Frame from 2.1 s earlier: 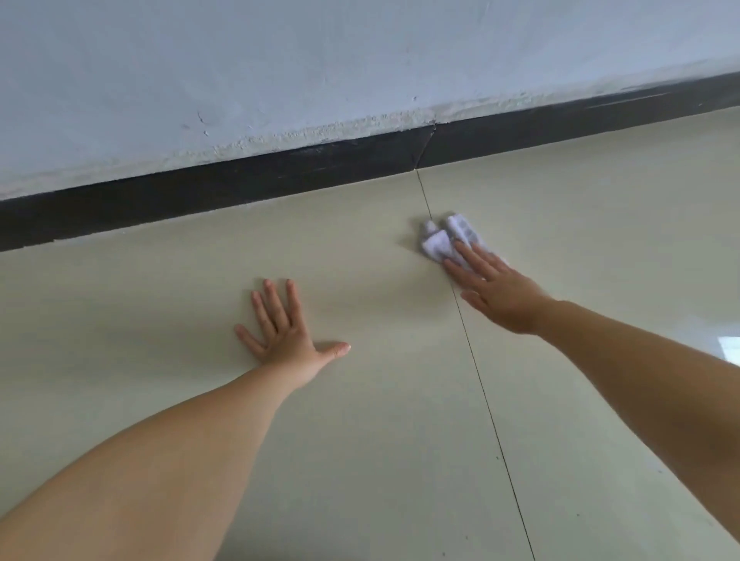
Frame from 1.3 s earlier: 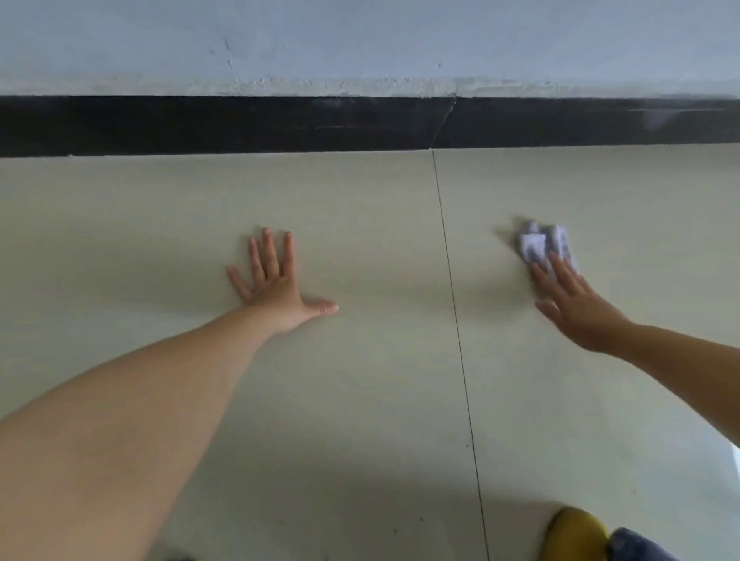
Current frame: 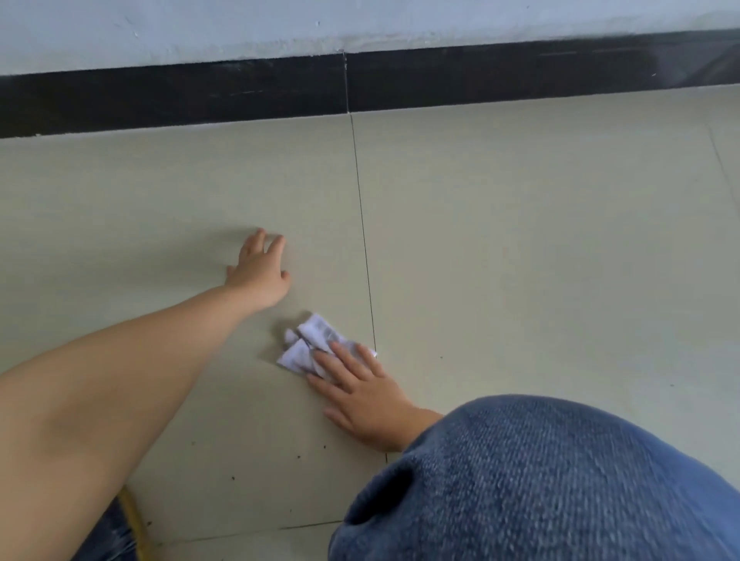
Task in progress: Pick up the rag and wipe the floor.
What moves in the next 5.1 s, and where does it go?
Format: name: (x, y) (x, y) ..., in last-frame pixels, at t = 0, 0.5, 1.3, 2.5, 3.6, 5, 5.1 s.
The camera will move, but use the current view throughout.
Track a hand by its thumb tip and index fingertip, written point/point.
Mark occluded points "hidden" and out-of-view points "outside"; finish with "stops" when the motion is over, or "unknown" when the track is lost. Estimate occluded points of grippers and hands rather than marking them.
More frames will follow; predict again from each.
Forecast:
small pale lavender rag: (320, 348) (553, 300) (508, 237) (629, 150) (501, 161) (483, 265) (564, 230)
left hand: (282, 269)/(277, 237) (326, 257)/(323, 221) (386, 254)/(361, 218) (384, 252)/(361, 227) (489, 234)/(459, 191) (461, 210)/(452, 191) (468, 217)/(460, 199)
right hand: (330, 403)/(325, 378) (506, 325)/(534, 294) (472, 275)/(485, 243) (585, 158)/(604, 156) (518, 191)/(495, 178) (499, 312)/(479, 285) (575, 272)/(564, 240)

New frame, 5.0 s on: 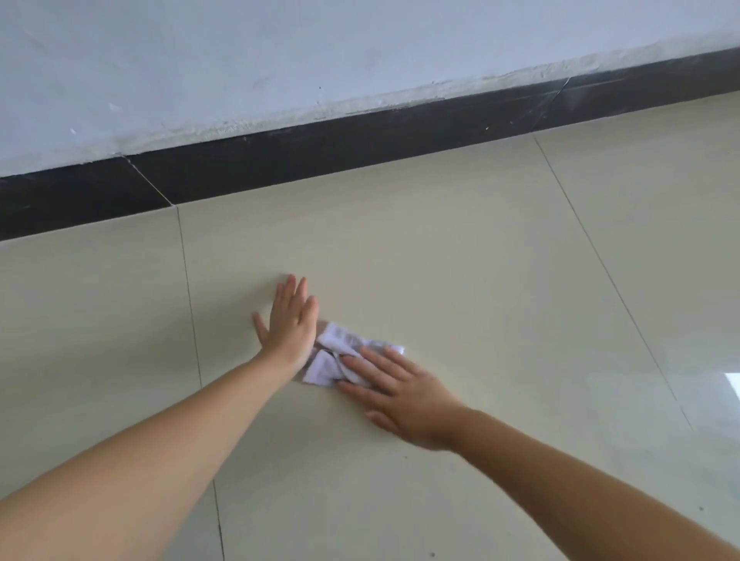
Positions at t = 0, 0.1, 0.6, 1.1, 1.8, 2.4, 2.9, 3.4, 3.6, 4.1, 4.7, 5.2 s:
small pale lavender rag: (345, 355) (429, 298) (321, 380) (624, 322) (665, 360) (368, 443) (375, 325) (486, 312) (238, 350) (370, 275) (330, 327) (184, 521)
left hand: (310, 297)/(303, 274) (315, 306)/(311, 283) (279, 346)/(271, 316) (288, 351)/(271, 321) (331, 368)/(325, 332) (331, 360)/(325, 334) (300, 354)/(300, 324) (108, 429)/(123, 367) (89, 420)/(106, 362) (86, 422)/(101, 372) (87, 405)/(101, 388) (90, 401)/(102, 385)
right hand: (365, 410)/(345, 378) (448, 342)/(432, 307) (297, 458)/(306, 412) (574, 332)/(594, 313) (622, 365)/(633, 346) (405, 490)/(379, 457) (354, 375)/(361, 348) (449, 330)/(468, 307) (214, 412)/(231, 371) (345, 301)/(357, 273) (356, 370)/(337, 350) outside/(188, 542)

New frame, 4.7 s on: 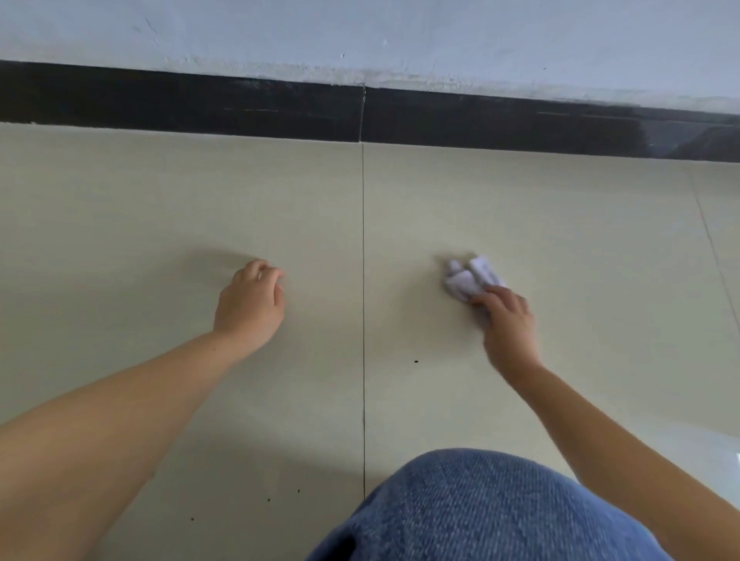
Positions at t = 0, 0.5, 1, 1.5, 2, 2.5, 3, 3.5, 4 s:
small pale lavender rag: (473, 281) (338, 398) (384, 250) (600, 258) (570, 194) (604, 203) (556, 249) (615, 287) outside
left hand: (273, 285)/(277, 277) (277, 283)/(279, 275) (283, 287)/(277, 274) (324, 288)/(320, 276) (386, 286)/(383, 265) (528, 251)/(481, 214) (543, 272)/(485, 217) (545, 272)/(487, 218) (535, 275)/(483, 218)
right hand: (488, 324)/(474, 302) (367, 440)/(341, 415) (357, 278)/(359, 247) (564, 252)/(582, 235) (553, 209)/(549, 186) (593, 223)/(582, 199) (538, 277)/(524, 259) (578, 291)/(590, 273) (730, 339)/(720, 311)

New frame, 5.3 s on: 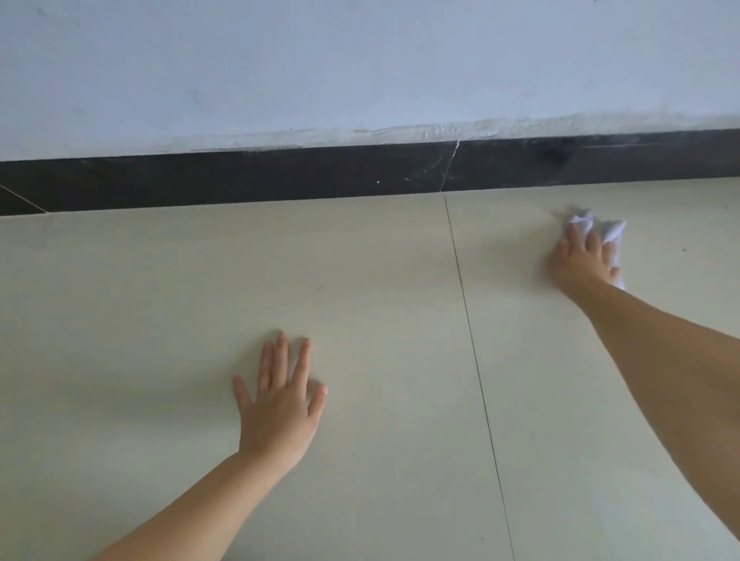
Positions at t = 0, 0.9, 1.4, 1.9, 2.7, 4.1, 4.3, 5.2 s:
small pale lavender rag: (597, 238) (383, 338) (711, 426) (594, 399) (655, 258) hidden hidden hidden
left hand: (318, 377)/(302, 333) (337, 321)/(320, 285) (370, 346)/(362, 323) (385, 337)/(382, 303) (375, 351)/(396, 300) unknown
right hand: (564, 243)/(570, 222) (351, 373)/(349, 338) (668, 424)/(683, 391) (587, 432)/(570, 388) (624, 279)/(623, 234) unknown

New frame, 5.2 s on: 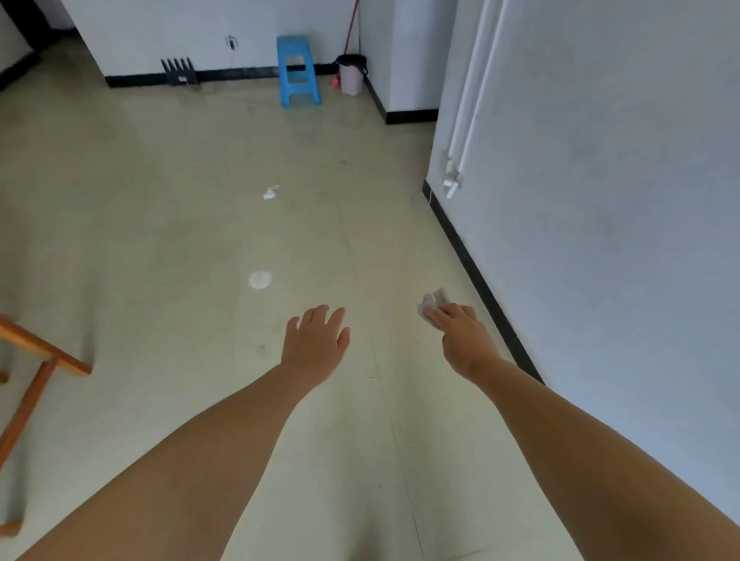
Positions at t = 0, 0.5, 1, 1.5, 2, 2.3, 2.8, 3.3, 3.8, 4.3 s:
small pale lavender rag: (434, 305) (360, 184) (288, 120) (298, 75) (294, 33) (292, 23) (308, 9) (307, 1) (304, 7) (299, 31)
left hand: (343, 326)/(341, 305) (314, 196)/(310, 186) (249, 129)/(244, 122) (257, 75)/(256, 73) (269, 35)/(267, 31) (266, 20)/(265, 18) (284, 9)/(282, 8) (284, 2)/(282, 2) (285, 6)/(283, 6) (291, 30)/(289, 30)
right hand: (455, 332)/(425, 304) (378, 200)/(353, 186) (306, 128)/(283, 124) (311, 82)/(294, 75) (304, 39)/(291, 34) (300, 28)/(289, 23) (314, 14)/(305, 9) (311, 5)/(303, 2) (308, 8)/(302, 7) (303, 32)/(296, 32)

